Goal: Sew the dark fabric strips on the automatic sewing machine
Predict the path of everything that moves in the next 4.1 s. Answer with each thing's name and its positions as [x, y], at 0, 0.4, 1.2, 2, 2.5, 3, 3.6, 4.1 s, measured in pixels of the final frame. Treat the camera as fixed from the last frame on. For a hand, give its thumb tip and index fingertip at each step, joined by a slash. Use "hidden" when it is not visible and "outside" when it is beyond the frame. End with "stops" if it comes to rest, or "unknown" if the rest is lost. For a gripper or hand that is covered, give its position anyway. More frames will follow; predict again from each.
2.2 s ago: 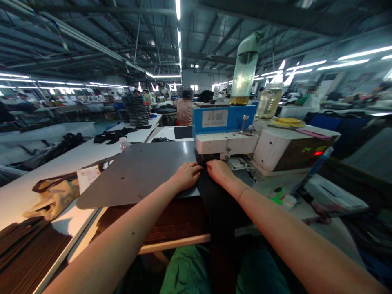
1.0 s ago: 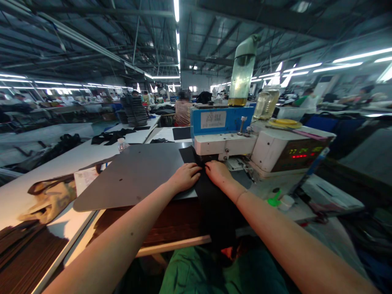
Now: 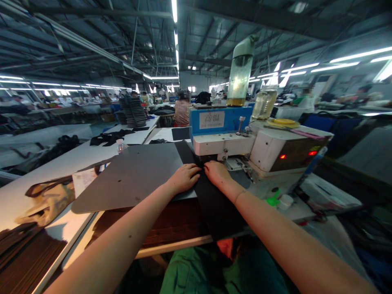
dark fabric strip: [208, 186] [204, 177] [189, 154] [182, 172] [224, 219] [227, 274] [228, 284] [225, 280]
right hand: [206, 167]/[204, 168] [206, 166]/[205, 168] [206, 165]/[205, 167] [215, 199]/[208, 202] [257, 239]/[243, 238] [272, 282]/[264, 276] [216, 230]/[209, 226] [216, 226]/[210, 226]

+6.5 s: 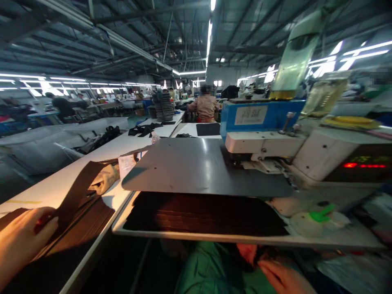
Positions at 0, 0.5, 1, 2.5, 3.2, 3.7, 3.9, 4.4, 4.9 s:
dark fabric strip: hidden [230, 225] [262, 219] [250, 215] [250, 213] [246, 208] [246, 204] [243, 198] [240, 191]

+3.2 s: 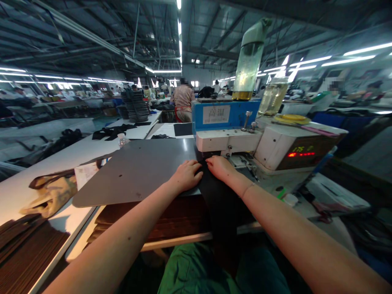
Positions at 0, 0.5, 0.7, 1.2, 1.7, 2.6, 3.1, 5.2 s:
dark fabric strip: [220, 208] [218, 204] [217, 200] [215, 194] [212, 188] [208, 179] [198, 162] [203, 210]
left hand: [203, 172]/[203, 167] [203, 172]/[203, 166] [203, 171]/[203, 165] [203, 172]/[204, 166] [203, 172]/[204, 166] [204, 172]/[205, 166] [206, 175]/[205, 167] [233, 292]/[241, 284]
right hand: [209, 163]/[206, 164] [208, 163]/[207, 164] [208, 163]/[207, 164] [209, 163]/[207, 164] [208, 163]/[207, 164] [208, 163]/[208, 165] [208, 163]/[208, 165] [255, 251]/[243, 264]

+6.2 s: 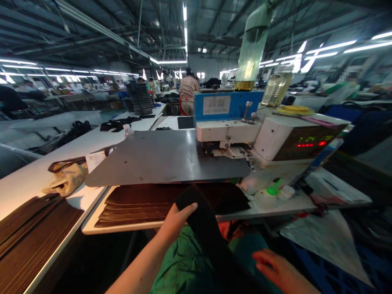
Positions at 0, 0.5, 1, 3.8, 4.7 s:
dark fabric strip: hidden hidden hidden [132, 234] [217, 198]
left hand: [197, 203]/[195, 199] [197, 207]/[197, 192] [199, 212]/[203, 195] [114, 266]/[133, 241] [199, 166]/[201, 161]
right hand: [251, 254]/[246, 255] [202, 197]/[198, 192] [205, 195]/[200, 197] [155, 286]/[148, 250] [210, 166]/[206, 165]

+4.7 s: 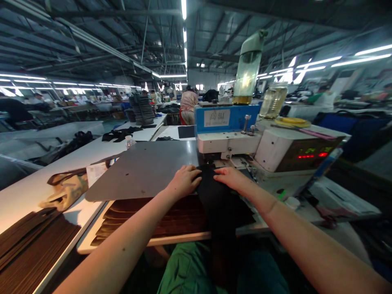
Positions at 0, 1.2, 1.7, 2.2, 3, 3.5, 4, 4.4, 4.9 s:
dark fabric strip: [220, 212] [220, 209] [217, 203] [216, 198] [211, 188] [210, 184] [207, 177] [198, 161] [191, 150]
left hand: [201, 179]/[203, 173] [202, 173]/[204, 168] [203, 173]/[205, 168] [203, 172]/[205, 168] [203, 172]/[205, 168] [203, 173]/[205, 168] [205, 175]/[205, 169] [206, 175]/[205, 168] [197, 166]/[201, 163]
right hand: [213, 178]/[208, 177] [210, 166]/[206, 164] [209, 165]/[207, 165] stops

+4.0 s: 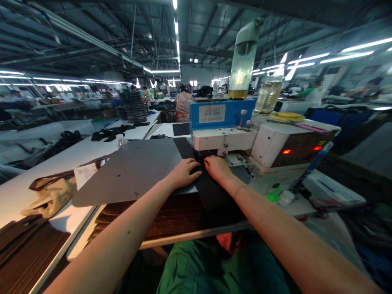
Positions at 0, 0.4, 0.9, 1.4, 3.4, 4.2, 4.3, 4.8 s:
dark fabric strip: [203, 175] [194, 159] [186, 148] [180, 154] [174, 208] [172, 213] stops
left hand: [201, 173]/[201, 166] [202, 173]/[201, 166] [193, 164]/[197, 160] [184, 175]/[183, 169] [113, 220]/[124, 209] outside outside outside
right hand: [205, 162]/[204, 163] [206, 162]/[205, 164] [205, 160]/[204, 162] [218, 174]/[213, 173] [228, 209]/[220, 200] [228, 223]/[222, 212] [228, 223]/[221, 211] [159, 292]/[148, 268]

